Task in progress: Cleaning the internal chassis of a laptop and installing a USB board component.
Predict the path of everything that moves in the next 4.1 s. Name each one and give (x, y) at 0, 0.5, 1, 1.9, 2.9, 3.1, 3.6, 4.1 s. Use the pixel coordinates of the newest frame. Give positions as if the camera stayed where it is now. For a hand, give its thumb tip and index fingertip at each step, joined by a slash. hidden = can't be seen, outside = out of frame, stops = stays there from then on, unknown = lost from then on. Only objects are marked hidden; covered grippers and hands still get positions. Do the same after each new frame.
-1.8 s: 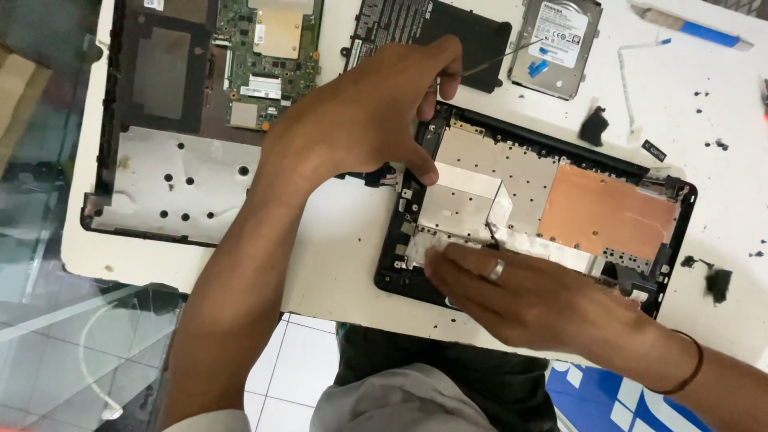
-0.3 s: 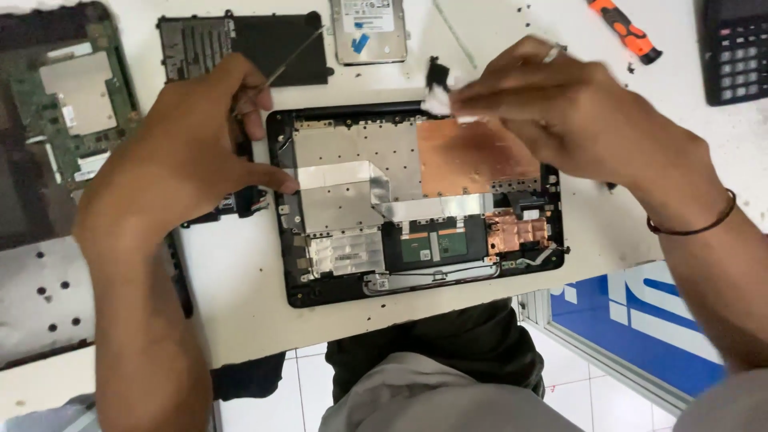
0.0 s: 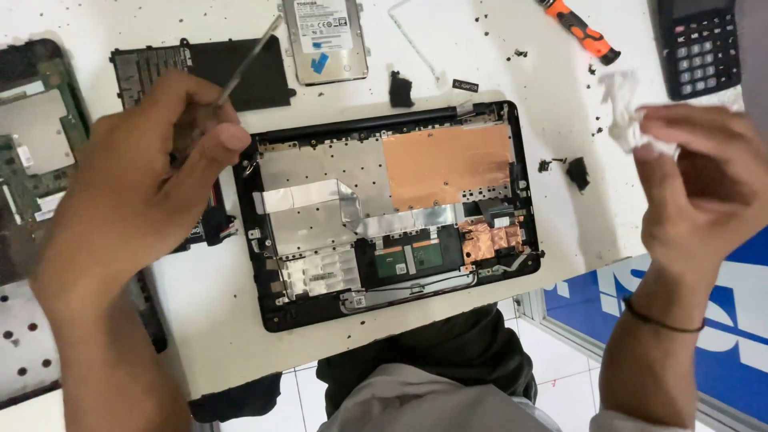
crumpled white tissue: (624, 114) (562, 121) (533, 142) (445, 206) hidden hidden hidden hidden
long green USB circuit board: (234, 82) (290, 88) (376, 162) (256, 236) (211, 269) (206, 270) (210, 264) (208, 260)
left hand: (243, 129)/(232, 130) (269, 126)/(300, 145) (354, 190)/(374, 207) (192, 347)/(162, 320) (231, 371)/(207, 388) (221, 376)/(203, 394) (224, 352)/(212, 386) (237, 327)/(198, 361)
right hand: (645, 134)/(652, 133) (571, 136)/(574, 126) (473, 172)/(471, 91) (242, 178)/(258, 185) (267, 222)/(232, 214) (249, 228)/(221, 228) (271, 237)/(249, 224) (253, 220)/(229, 225)

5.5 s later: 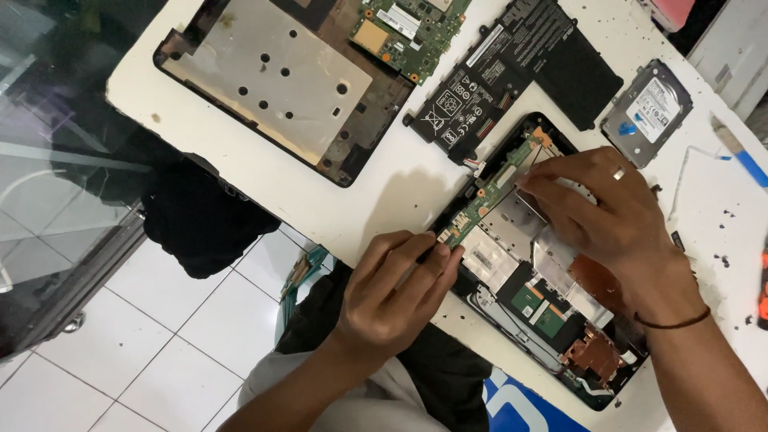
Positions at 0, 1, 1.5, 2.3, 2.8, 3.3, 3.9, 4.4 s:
long green USB circuit board: (492, 190) (493, 175) (492, 176) (490, 178) (486, 174) (483, 172) (477, 178) (477, 181)
left hand: (463, 254)/(445, 253) (467, 235)/(454, 236) (465, 236)/(450, 240) (463, 242)/(458, 239) (458, 240)/(453, 239) (458, 239)/(440, 233) (405, 250)/(430, 239) (424, 252)/(434, 234)
right hand: (532, 185)/(526, 183) (522, 185)/(523, 181) (524, 188)/(520, 182) (516, 188)/(517, 181) (470, 213)/(471, 202) (475, 211)/(467, 210) (465, 221)/(469, 209) (463, 262)/(464, 250)

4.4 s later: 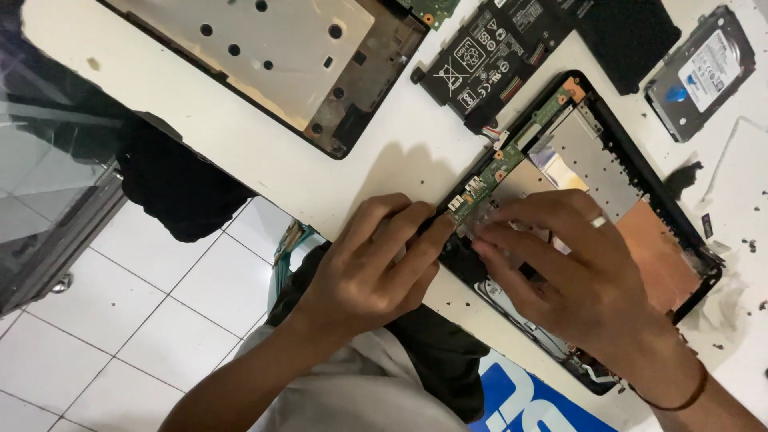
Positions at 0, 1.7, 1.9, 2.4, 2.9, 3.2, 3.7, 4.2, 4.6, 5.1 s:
long green USB circuit board: (509, 156) (590, 170) stops
blue-handled craft knife: hidden outside outside outside outside (654, 333) (558, 345) (549, 352) (536, 350) outside
left hand: (436, 239)/(448, 218) (449, 248)/(491, 238) (507, 245)/(533, 238) (762, 333)/outside (640, 319)/(679, 307) (490, 223)/(500, 210) (468, 224)/(480, 214) (467, 225)/(478, 215) (467, 224)/(479, 217) (479, 230)/(491, 214)
right hand: (478, 249)/(482, 236) outside outside outside (668, 357)/(690, 323) (597, 309)/(597, 279) (496, 317)/(516, 292) (487, 322)/(502, 297) (484, 322)/(502, 296) outside

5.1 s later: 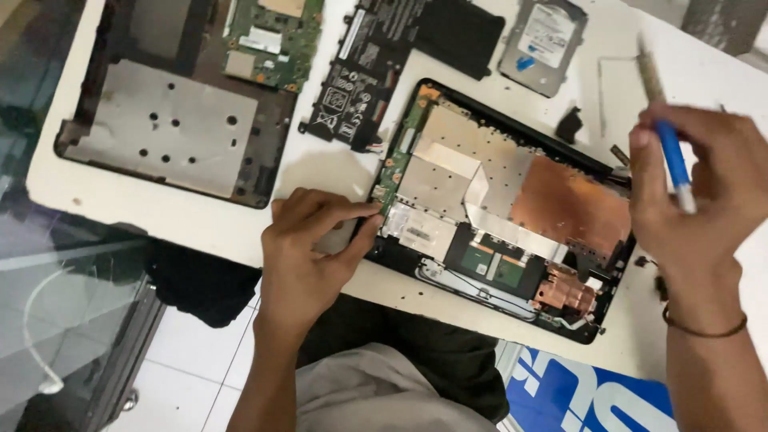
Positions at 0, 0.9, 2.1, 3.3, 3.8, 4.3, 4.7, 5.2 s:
blue-handled craft knife: (665, 126) (649, 35) (642, 38) stops
left hand: (378, 224)/(376, 208) (376, 225)/(373, 208) (364, 223)/(365, 210) (362, 216)/(362, 198) (361, 200)/(357, 185) (369, 193)/(369, 153) (372, 196)/(380, 152) (376, 197)/(380, 152)
right hand: (635, 129)/(647, 113) (644, 37)/(653, 25) (399, 218)/(379, 209) (377, 212)/(364, 199) (417, 108)/(410, 89) (430, 102)/(413, 90) (442, 100)/(429, 87) (455, 114)/(426, 90)

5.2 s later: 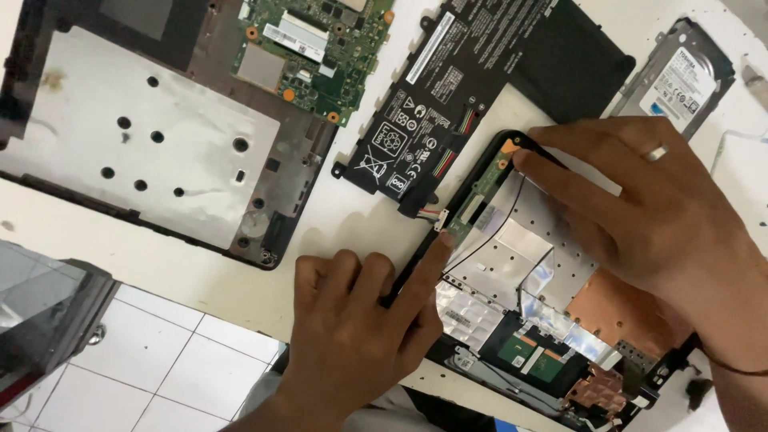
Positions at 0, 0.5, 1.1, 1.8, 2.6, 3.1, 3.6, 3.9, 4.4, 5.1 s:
crumpled white tissue: (740, 368) (740, 368) (740, 368) (740, 368) (740, 368) outside (586, 348) (424, 322) (412, 323) (421, 314)
long green USB circuit board: (470, 212) (461, 223) (460, 226) stops
left hand: (427, 287)/(446, 238) (413, 310)/(406, 297) (405, 332)/(401, 322) (409, 351)/(393, 345) (408, 373)/(402, 352) (482, 335)/(479, 300) (417, 390)/(437, 336) (397, 401)/(392, 346) (392, 370)/(388, 335) (377, 364)/(389, 335)
right hand: (546, 189)/(522, 159) (555, 187)/(514, 151) (534, 230)/(504, 196) (479, 310)/(441, 283) unknown

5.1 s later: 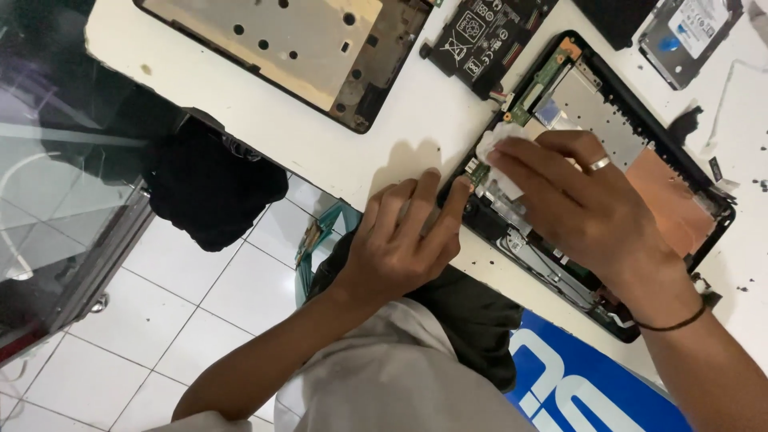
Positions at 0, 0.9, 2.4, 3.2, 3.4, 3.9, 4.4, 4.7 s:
crumpled white tissue: (499, 152) (512, 189) (519, 136) (548, 109) (546, 112) (565, 93) (556, 106) (569, 120)
left hand: (450, 214)/(464, 183) (441, 176)/(479, 161) (455, 204)/(485, 169) (463, 206)/(490, 172) (465, 204)/(487, 174) (472, 200)/(482, 180) (483, 196)/(481, 186) (481, 193)/(486, 183)
right hand: (511, 178)/(492, 160) (501, 207)/(483, 191) (519, 170)/(500, 145) (540, 147)/(521, 123) (540, 150)/(521, 123) (520, 132)/(530, 113) (527, 148)/(521, 123) (531, 152)/(523, 128)

